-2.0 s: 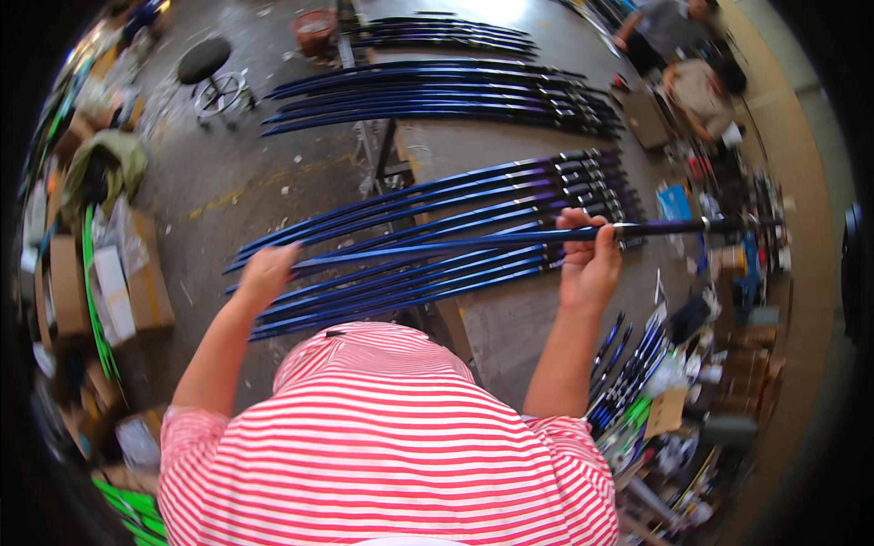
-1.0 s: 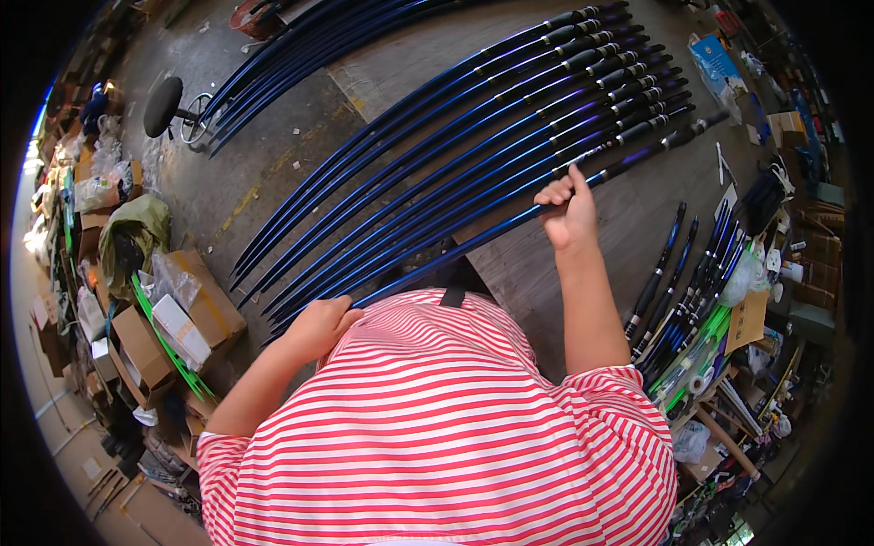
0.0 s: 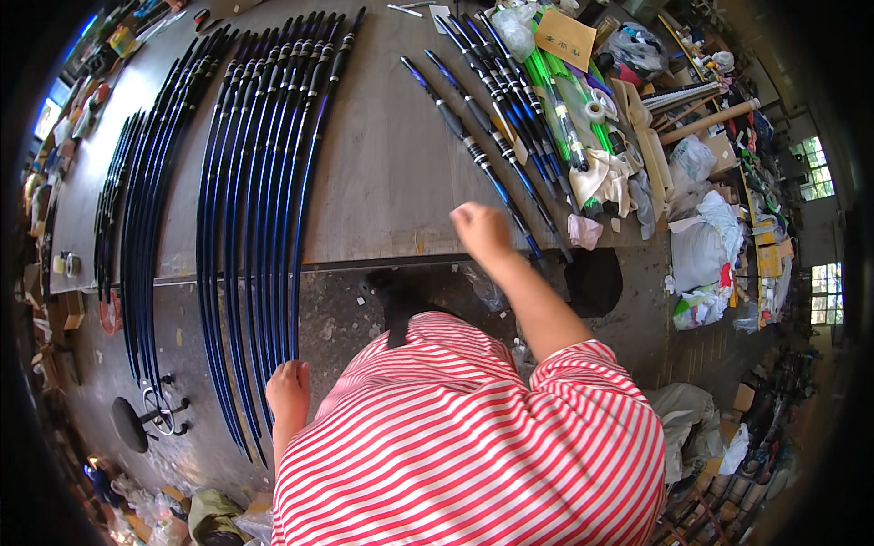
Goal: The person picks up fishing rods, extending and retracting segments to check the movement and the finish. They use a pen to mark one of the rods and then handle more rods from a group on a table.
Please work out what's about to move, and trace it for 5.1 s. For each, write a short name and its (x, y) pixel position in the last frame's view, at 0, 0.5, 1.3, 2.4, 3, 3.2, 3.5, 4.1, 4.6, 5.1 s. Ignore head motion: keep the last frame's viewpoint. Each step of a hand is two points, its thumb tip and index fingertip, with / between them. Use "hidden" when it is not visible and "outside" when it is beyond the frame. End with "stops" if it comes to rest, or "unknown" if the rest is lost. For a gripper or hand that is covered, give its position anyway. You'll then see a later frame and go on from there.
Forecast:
blue telescopic fishing rod: (303, 198) (306, 237) stops
white marking pen: hidden hidden (409, 96) (219, 222) (220, 222) (219, 223) (225, 211) (227, 210) (232, 223) (235, 225)
left hand: (304, 366)/(299, 369) (305, 387)/(302, 391) (245, 283)/(213, 278) (239, 235)/(205, 248) (238, 235)/(205, 248) unknown
right hand: (454, 213)/(459, 216) (520, 139)/(524, 138) (387, 93)/(381, 88) (210, 225)/(204, 221) (212, 225)/(206, 222) (212, 224)/(206, 221) (215, 215)/(212, 211) (215, 214)/(214, 210) (223, 227)/(219, 222) (226, 229)/(222, 225)

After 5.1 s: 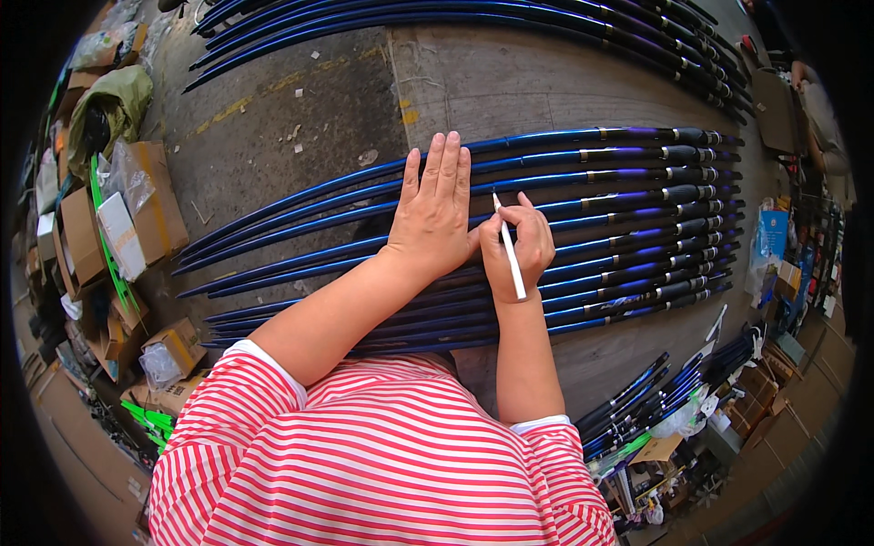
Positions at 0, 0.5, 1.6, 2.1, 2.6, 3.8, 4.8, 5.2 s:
white marking pen: (509, 246) (514, 276) (539, 291) (540, 284) (548, 322) (545, 340) (551, 348) (541, 369)
right hand: (501, 212)/(508, 212) (504, 243)/(514, 242) (529, 257)/(538, 258) (533, 253)/(541, 253) (536, 281)/(546, 282) (531, 293)/(538, 296) (541, 304)/(547, 308) (528, 325)/(537, 330)

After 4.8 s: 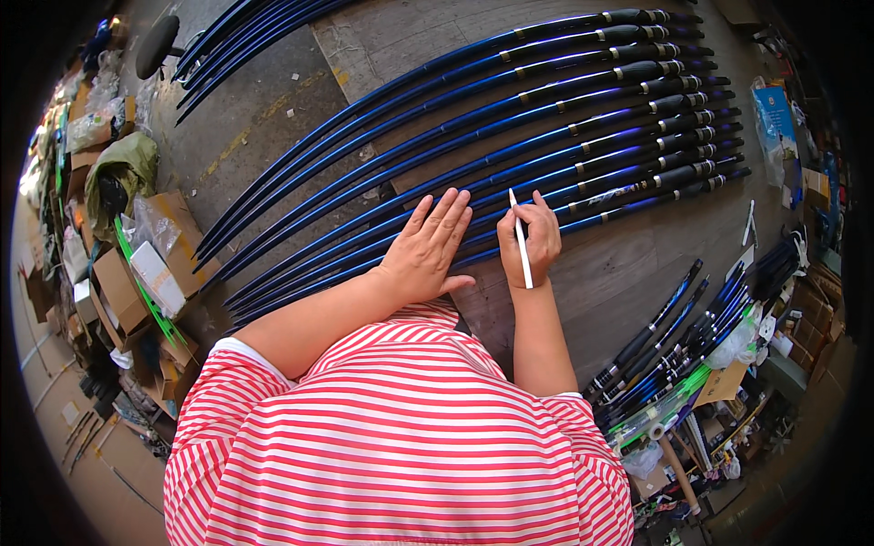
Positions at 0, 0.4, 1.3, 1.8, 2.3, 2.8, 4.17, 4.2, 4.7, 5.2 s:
blue telescopic fishing rod: (489, 254) (489, 254) (489, 254) (489, 254) (489, 254) (489, 254) (403, 345) (398, 345) (376, 377) (393, 400)
white marking pen: (520, 239) (519, 265) (525, 275) (534, 298) (525, 291) (591, 307) (635, 334) stops
right hand: (518, 211)/(523, 212) (511, 237)/(519, 238) (522, 246)/(528, 242) (526, 266)/(531, 265) (521, 262)/(526, 259) (575, 290)/(572, 292) (654, 251)/(634, 243) (652, 254)/(631, 246) (674, 297)/(643, 287) (590, 433)/(499, 438)

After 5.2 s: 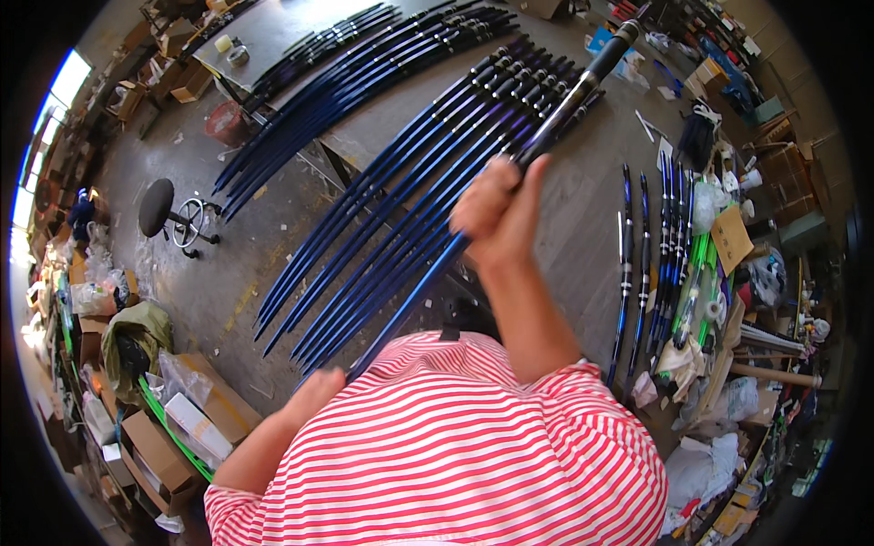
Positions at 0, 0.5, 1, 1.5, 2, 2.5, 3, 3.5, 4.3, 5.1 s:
blue telescopic fishing rod: (460, 242) (456, 199) (471, 192) (448, 189) (417, 254) (413, 269) (414, 281) (402, 290) (336, 357) (399, 289)
left hand: (342, 368)/(352, 387) (354, 288)/(381, 296) (310, 305)/(351, 305) (315, 336)/(330, 345) (265, 400)/(277, 404) (251, 419)/(262, 421) (243, 426)/(251, 426) (234, 423)/(247, 426) (188, 421)/(197, 437) (243, 385)/(252, 398)
right hand: (552, 155)/(518, 188) (415, 254)/(402, 264) (408, 242)/(412, 256) (444, 226)/(430, 209) (525, 165)/(501, 164) (530, 175)/(514, 171) (534, 180)/(531, 181) (525, 189)/(526, 194) (472, 264)/(471, 261) (551, 169)/(523, 187)

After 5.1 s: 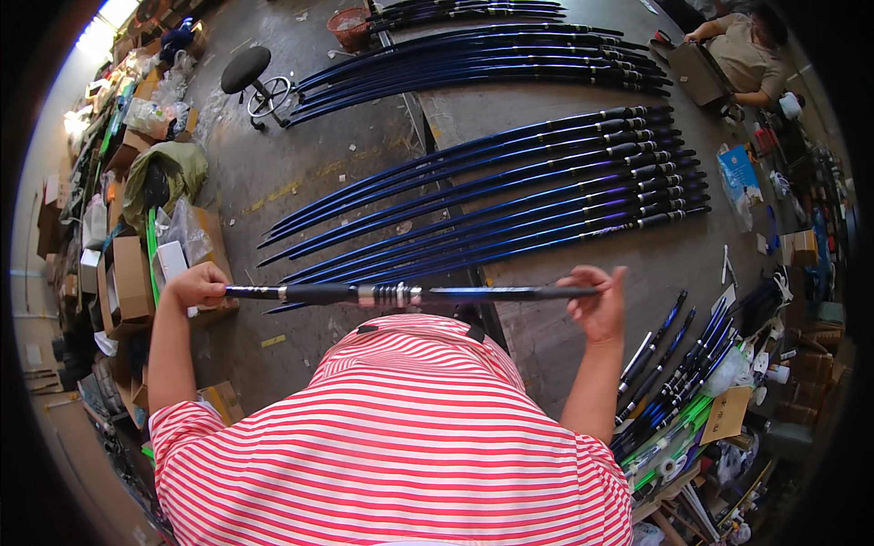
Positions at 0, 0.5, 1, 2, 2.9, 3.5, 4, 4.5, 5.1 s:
blue telescopic fishing rod: (403, 295) (478, 105) (489, 114) (476, 111) stops
blue telescopic fishing rod: (494, 257) (494, 257) (494, 257) (503, 265) (504, 295) (515, 290) (541, 297) (552, 257) (470, 277)
left hand: (224, 286)/(227, 299) (360, 147)/(354, 163) (384, 138)/(379, 153) (364, 307)/(358, 298) (238, 292)/(240, 289) (311, 337)/(311, 321) (328, 371)/(323, 358) (369, 290)/(372, 322) (303, 306)/(293, 330)
right hand: (617, 267)/(581, 266) (552, 285)/(552, 288) (542, 292)/(543, 295) (597, 231)/(587, 233) (649, 249)/(634, 246) (660, 245)/(652, 240) (697, 252)/(672, 252) (577, 270)/(519, 280) (582, 296)/(554, 263)

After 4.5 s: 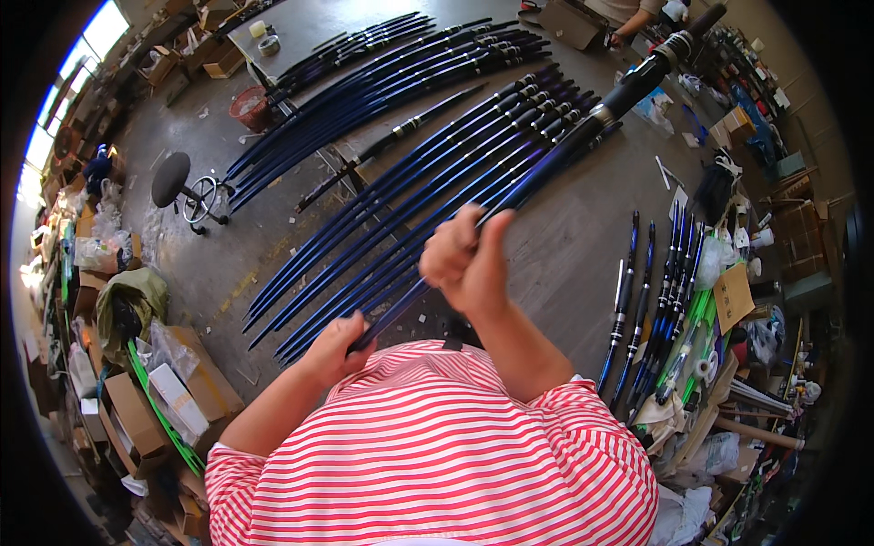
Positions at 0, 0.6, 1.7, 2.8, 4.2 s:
blue telescopic fishing rod: (492, 225) (436, 281) (415, 311) (376, 166) (386, 154)
blue telescopic fishing rod: (422, 254) (422, 254) (422, 254) (422, 254) (446, 268)
left hand: (352, 321)/(366, 349) (302, 366)/(301, 391) (251, 411)/(258, 430) (298, 250)/(292, 266) (302, 402)/(294, 397)
right hand: (508, 217)/(468, 249) (535, 247)/(499, 233) (548, 219)/(540, 219) (484, 267)/(484, 266) (547, 182)/(534, 182)

